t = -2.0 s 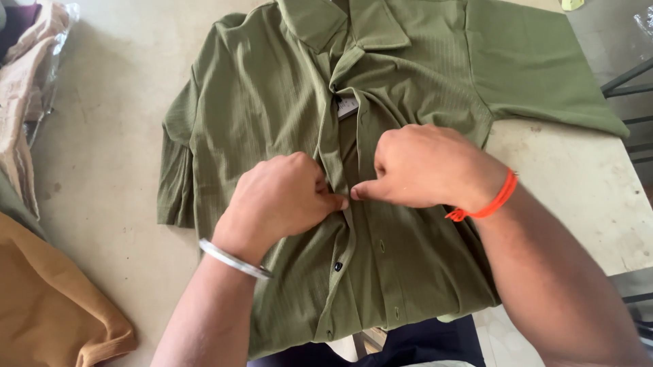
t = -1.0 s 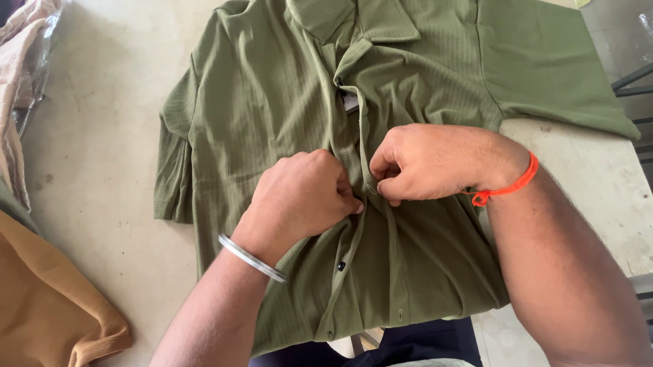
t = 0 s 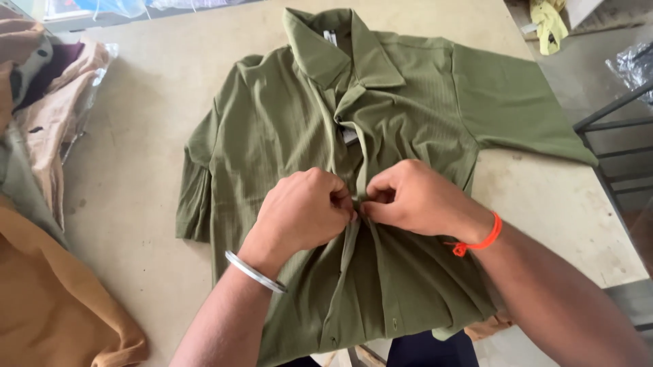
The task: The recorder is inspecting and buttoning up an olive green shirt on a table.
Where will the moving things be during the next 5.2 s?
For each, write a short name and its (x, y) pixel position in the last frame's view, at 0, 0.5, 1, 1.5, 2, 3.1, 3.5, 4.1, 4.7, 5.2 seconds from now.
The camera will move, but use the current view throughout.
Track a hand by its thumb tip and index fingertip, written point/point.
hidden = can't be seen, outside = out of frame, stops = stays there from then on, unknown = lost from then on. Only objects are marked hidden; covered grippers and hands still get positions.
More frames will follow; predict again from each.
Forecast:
left hand: (346, 213)/(343, 208) (352, 210)/(348, 203) (351, 201)/(343, 205) (350, 201)/(342, 207) (350, 201)/(348, 200) (349, 208)/(350, 195) (346, 206)/(346, 200) (353, 206)/(349, 199) (350, 213)/(362, 190) (341, 201)/(343, 197)
right hand: (367, 213)/(373, 209) (372, 210)/(378, 214) (372, 212)/(371, 215) (373, 212)/(367, 212) (367, 214)/(369, 217) (364, 219)/(366, 219) (368, 213)/(370, 215) (360, 220)/(367, 221) (362, 222)/(363, 212) (364, 215)/(360, 205)

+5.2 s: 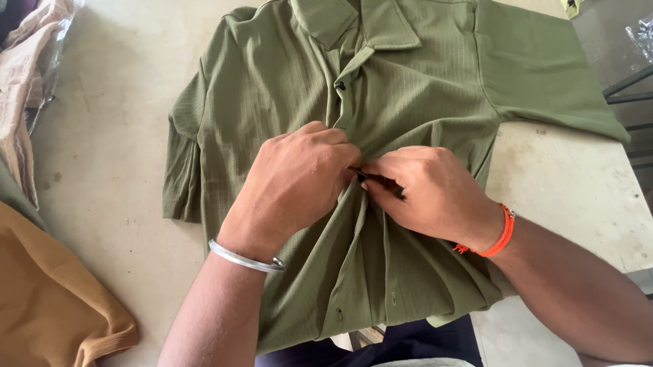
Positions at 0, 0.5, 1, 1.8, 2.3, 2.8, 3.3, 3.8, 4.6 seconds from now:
olive green button-up shirt: (353, 161) (353, 163) (356, 165) (351, 161) (360, 175) stops
left hand: (346, 170)/(348, 166) (346, 177)/(349, 169) (350, 180)/(353, 169) (351, 179)/(341, 180) (346, 199)/(338, 201) (348, 192)/(340, 196) (337, 187)/(334, 191) (344, 190)/(337, 195) (345, 194)/(338, 197)
right hand: (370, 187)/(367, 175) (369, 188)/(377, 181) (373, 186)/(375, 177) (375, 176)/(366, 169) (380, 206)/(376, 202) (380, 201)/(369, 191) (373, 199)/(365, 185) (373, 186)/(372, 187) (372, 188)/(366, 184)

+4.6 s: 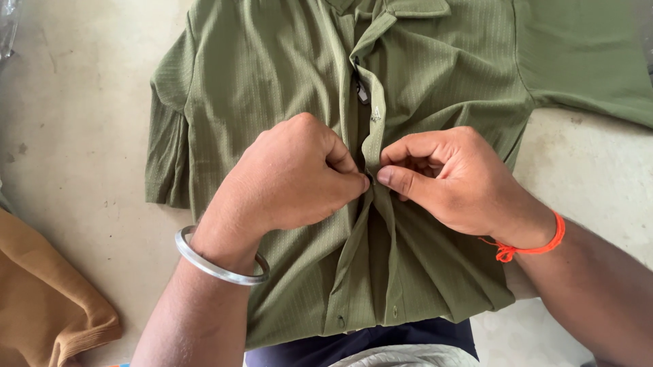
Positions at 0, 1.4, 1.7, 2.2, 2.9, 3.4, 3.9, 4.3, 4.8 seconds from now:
olive green button-up shirt: (371, 161) (360, 150) (365, 148) (371, 159) (354, 152) (365, 165) (354, 170) (355, 191) (359, 239)
left hand: (355, 183)/(347, 186) (356, 164)/(351, 161) (360, 163)/(356, 163) (362, 167)/(352, 163) (362, 195)/(322, 147) (337, 194)/(346, 185) (363, 295)/(322, 286) (346, 325)/(344, 314) (362, 359)/(349, 327)
right hand: (384, 178)/(377, 172) (370, 173)/(368, 155) (372, 174)/(378, 153) (393, 164)/(397, 160) (388, 164)/(407, 156) (439, 195)/(431, 201) (409, 237)/(392, 202) (378, 313)/(405, 282) (414, 331)/(422, 333)

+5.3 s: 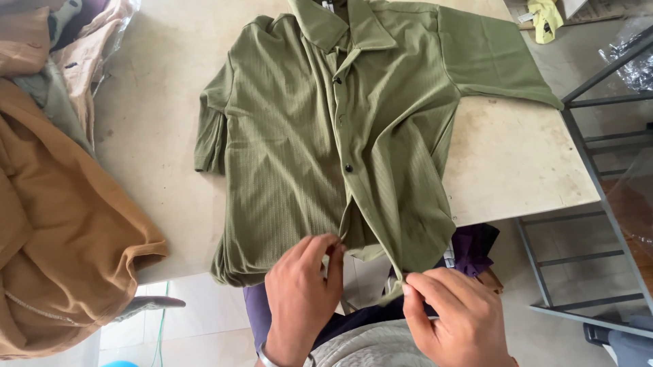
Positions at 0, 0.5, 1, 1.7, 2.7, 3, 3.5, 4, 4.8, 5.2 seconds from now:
left hand: (338, 247)/(334, 245) (347, 270)/(338, 258) (337, 254)/(327, 254) (340, 288)/(338, 281) (334, 277)/(315, 265) (324, 277)/(317, 266) (308, 279)/(321, 271) (337, 305)/(324, 269) (321, 290)/(293, 271) (256, 276)/(203, 271)
right hand: (410, 281)/(412, 277) (358, 280)/(374, 275) (352, 253)/(369, 248) (392, 272)/(399, 276) (387, 287)/(390, 273) (426, 272)/(426, 267) (406, 280)/(405, 274) (365, 297)/(365, 256) (376, 282)/(374, 281) (403, 277)/(387, 274)

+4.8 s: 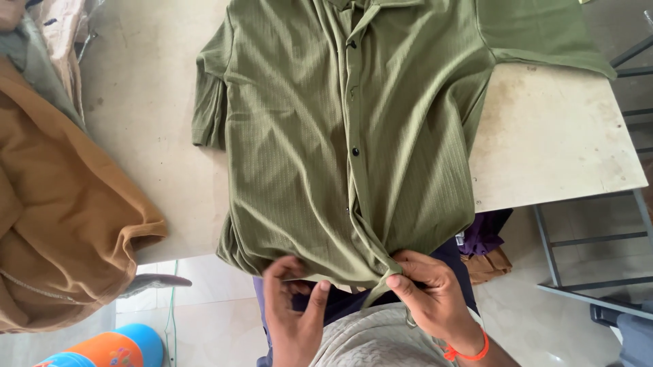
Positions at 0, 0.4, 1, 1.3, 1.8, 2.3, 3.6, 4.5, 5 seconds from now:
olive green button-up shirt: (354, 150) (357, 151) (351, 156) (358, 158) (357, 154) (354, 157) (361, 160) stops
left hand: (328, 283)/(298, 262) (260, 263)/(205, 257) (332, 298)/(318, 271) (375, 276)/(362, 261) (313, 267)/(313, 258) (363, 278)/(362, 263) (365, 278)/(351, 273) (374, 298)/(371, 281) (369, 295)/(367, 280)
right hand: (388, 279)/(385, 277) (417, 274)/(399, 268) (383, 291)/(378, 280) (394, 302)/(387, 283) (427, 284)/(428, 264) (409, 276)/(410, 262) (380, 262)/(396, 241) (389, 290)/(393, 283) (392, 294)/(385, 289)

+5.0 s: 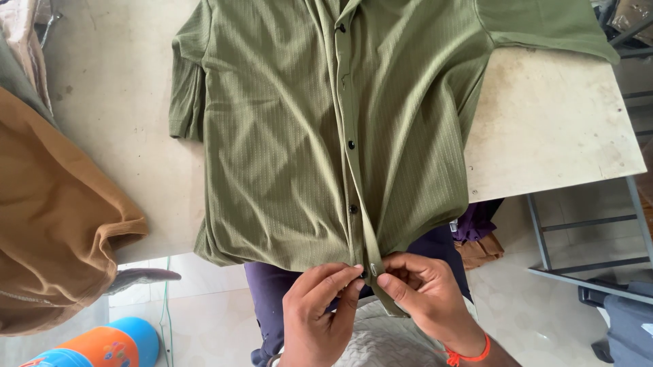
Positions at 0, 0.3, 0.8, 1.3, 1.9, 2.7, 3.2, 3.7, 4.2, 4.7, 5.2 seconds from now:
olive green button-up shirt: (350, 144) (350, 145) (349, 147) (350, 147) (352, 151) (353, 153) (350, 156) stops
left hand: (359, 283)/(357, 268) (359, 280)/(358, 269) (359, 279)/(358, 271) (359, 279)/(359, 270) (363, 291)/(381, 265) (370, 290)/(374, 267) (374, 287)/(367, 277) (377, 286)/(374, 270) (378, 282)/(369, 269) (368, 281)/(372, 265) (372, 291)/(378, 271)
right hand: (383, 280)/(376, 275) (382, 282)/(374, 276) (376, 283)/(373, 279) (372, 285)/(373, 273) (378, 289)/(377, 271) (383, 287)/(380, 271) (382, 285)/(384, 272) (387, 287)/(390, 279) (385, 288)/(391, 278) (381, 294)/(389, 286) (390, 286)/(383, 278)

